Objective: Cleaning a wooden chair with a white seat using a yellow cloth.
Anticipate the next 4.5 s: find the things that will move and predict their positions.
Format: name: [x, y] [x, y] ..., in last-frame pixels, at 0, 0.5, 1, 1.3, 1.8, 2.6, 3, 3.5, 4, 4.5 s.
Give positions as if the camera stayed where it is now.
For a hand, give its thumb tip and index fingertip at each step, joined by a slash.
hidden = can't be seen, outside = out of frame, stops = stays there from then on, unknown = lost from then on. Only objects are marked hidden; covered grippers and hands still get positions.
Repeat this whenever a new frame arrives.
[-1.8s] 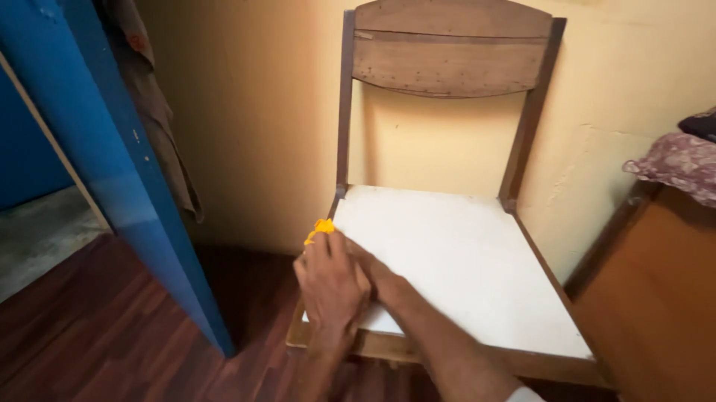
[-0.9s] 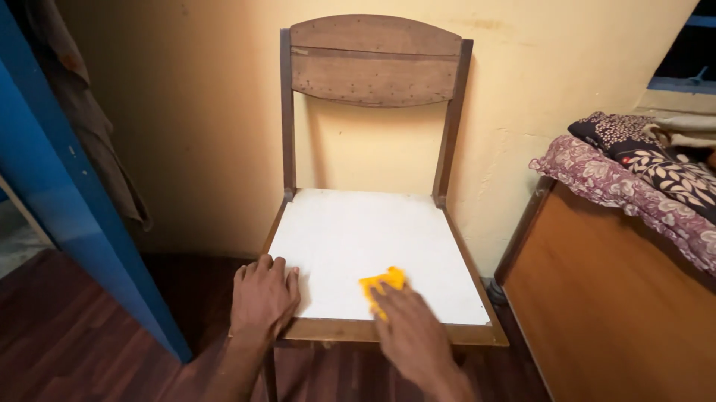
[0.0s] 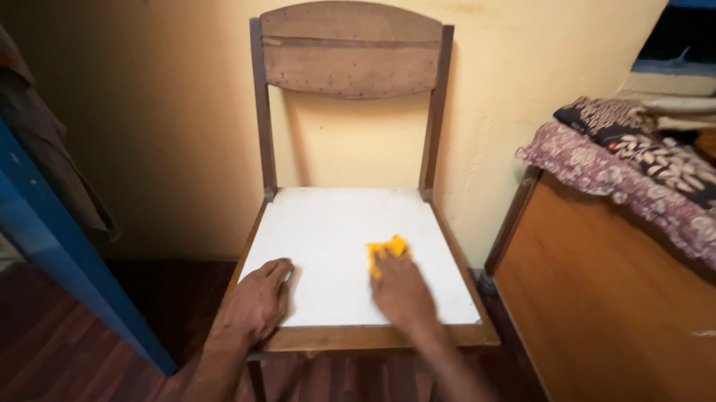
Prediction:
yellow cloth: [387, 251] [414, 235] [444, 230] [435, 201] [440, 210] [509, 319] [368, 310] [255, 280] [254, 243] [261, 252]
left hand: [286, 281]/[289, 262] [297, 281]/[294, 263] [332, 260]/[322, 259] [331, 263]/[330, 255] [335, 256]/[334, 245] [328, 259]/[326, 249] [305, 271]/[310, 263] [231, 263]/[239, 260] [224, 257]/[222, 251] [229, 260]/[226, 259]
right hand: [367, 273]/[373, 255] [404, 256]/[404, 237] [430, 250]/[437, 229] [421, 213]/[433, 194] [435, 213]/[447, 214] [469, 327]/[507, 309] [331, 336]/[348, 301] [235, 326]/[251, 326] [243, 275]/[237, 253] [245, 288]/[243, 266]

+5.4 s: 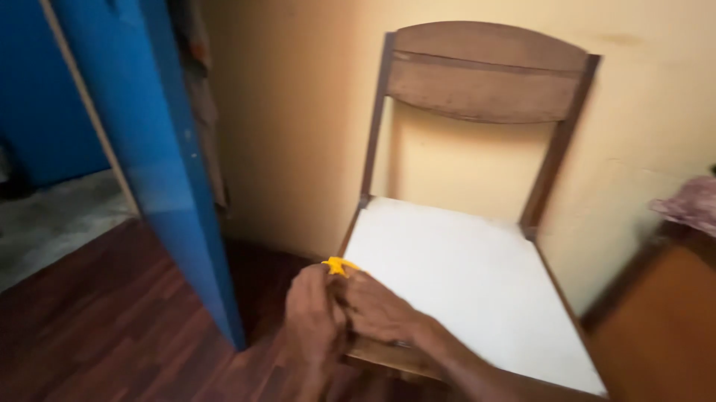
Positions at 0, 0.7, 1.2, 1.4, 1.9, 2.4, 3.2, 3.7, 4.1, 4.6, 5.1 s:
yellow cloth: [339, 266] [347, 238] [327, 284] [335, 311] [382, 374] [447, 363] [385, 368] [455, 366] [431, 352] [444, 369] [548, 396]
left hand: [330, 289]/[327, 268] [336, 275]/[332, 269] [306, 272]/[308, 273] [312, 296]/[328, 292] [410, 332]/[400, 309] [415, 338]/[402, 326] [411, 336]/[396, 329] [402, 336]/[389, 330] [400, 332]/[387, 327] [399, 332]/[388, 317] [399, 330]/[385, 322]
right hand: [337, 303]/[331, 296] [338, 259]/[334, 250] [329, 325]/[331, 318] [328, 356]/[331, 350] [366, 391]/[358, 365] [468, 391]/[457, 357] [401, 379]/[386, 333] [466, 392]/[458, 355] [385, 370]/[389, 357] [468, 384]/[441, 340] outside/[561, 390]

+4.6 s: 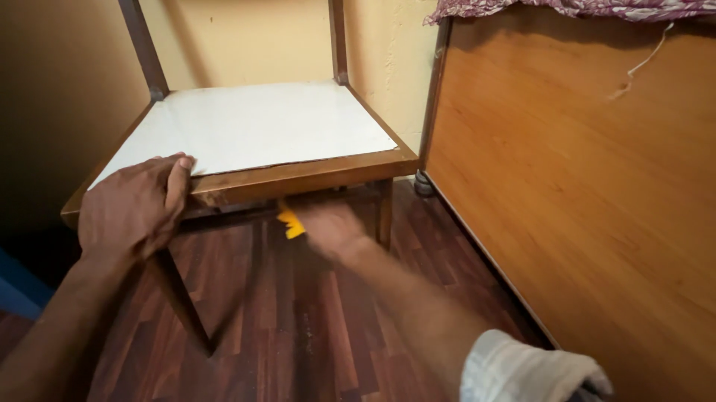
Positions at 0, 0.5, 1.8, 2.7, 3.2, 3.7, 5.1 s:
yellow cloth: [292, 222] [381, 202] [375, 228] [383, 235] [354, 320] [157, 261] [176, 317]
right hand: [318, 226]/[280, 197] [398, 210]/[388, 193] [373, 254]/[360, 230] [381, 260]/[377, 240] [350, 311]/[346, 310] [177, 255]/[159, 230] [151, 271]/[160, 252]

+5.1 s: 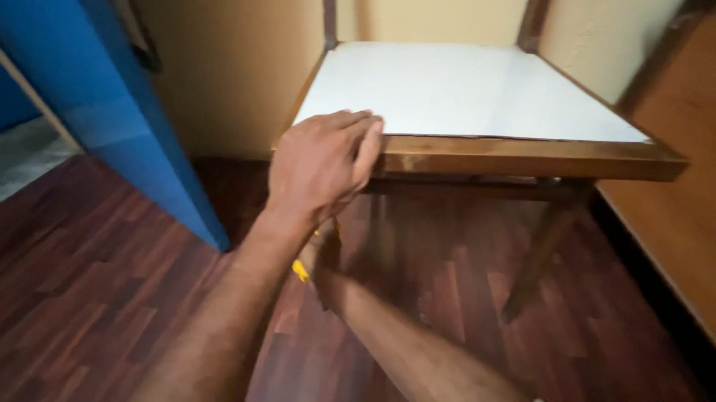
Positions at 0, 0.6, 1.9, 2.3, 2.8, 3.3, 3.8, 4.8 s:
yellow cloth: [302, 268] [300, 275] [327, 227] [334, 286] [308, 186] [429, 200] [461, 202] [624, 187]
left hand: [378, 128]/[376, 127] [378, 131]/[377, 129] [279, 128]/[308, 120] [280, 129]/[310, 121] [271, 127]/[296, 121] [269, 126]/[296, 125] [267, 128]/[291, 125] [282, 133]/[294, 121]
right hand: [290, 220]/[297, 204] [297, 270]/[306, 251] [327, 267]/[306, 245] [345, 320]/[324, 305] [330, 216]/[302, 196] [452, 209]/[419, 167] [487, 212]/[467, 183] [619, 174]/[609, 150]

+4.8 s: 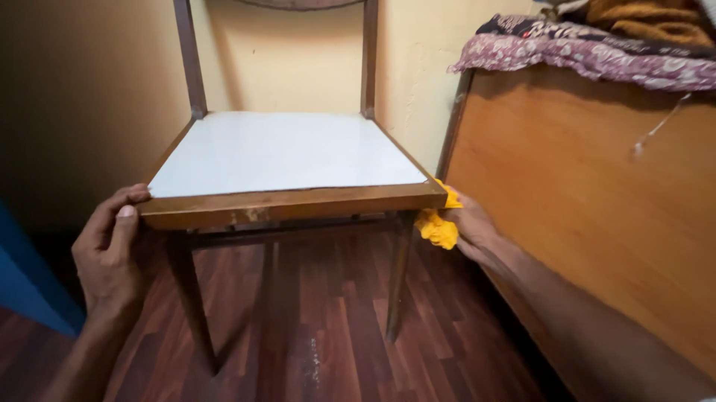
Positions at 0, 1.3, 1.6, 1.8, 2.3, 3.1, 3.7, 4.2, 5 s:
yellow cloth: [440, 219] [425, 258] [412, 248] [403, 241] [383, 225] [358, 209] [387, 172] [383, 209] [405, 147]
right hand: [434, 210]/[426, 193] [421, 239]/[414, 219] [412, 223]/[404, 211] [386, 188]/[373, 190] [367, 171]/[354, 172] [364, 206]/[350, 214] [378, 171]/[381, 161] [386, 175]/[383, 166] [404, 144]/[403, 131]

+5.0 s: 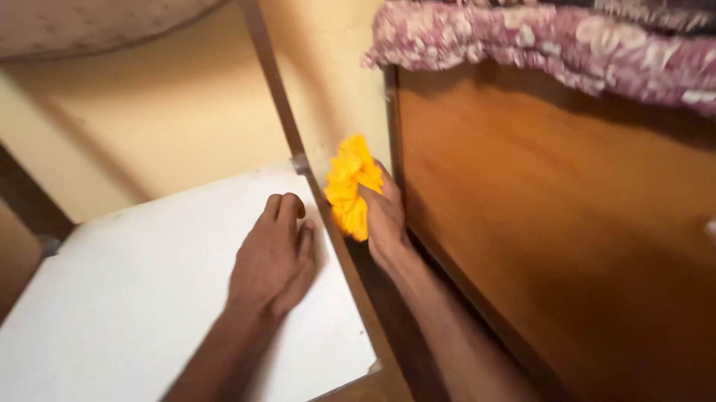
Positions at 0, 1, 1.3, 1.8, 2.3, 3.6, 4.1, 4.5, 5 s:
yellow cloth: [352, 186] [285, 210] [217, 196] [49, 281] [245, 225] [291, 185] [210, 192] [126, 223] [95, 274]
left hand: [311, 225]/[300, 216] [61, 371]/[46, 341] [62, 372]/[47, 335] [51, 372]/[30, 323] [88, 359]/[77, 332] [55, 367]/[55, 336] [49, 348]/[53, 329] [38, 348]/[42, 328] [40, 354]/[17, 329]
right hand: [350, 184]/[345, 164] [274, 240]/[262, 210] [204, 224]/[198, 195] [47, 313]/[21, 286] [233, 259]/[220, 227] [279, 208]/[274, 180] [187, 219]/[193, 191] [107, 253]/[105, 225] [88, 315]/[60, 281]

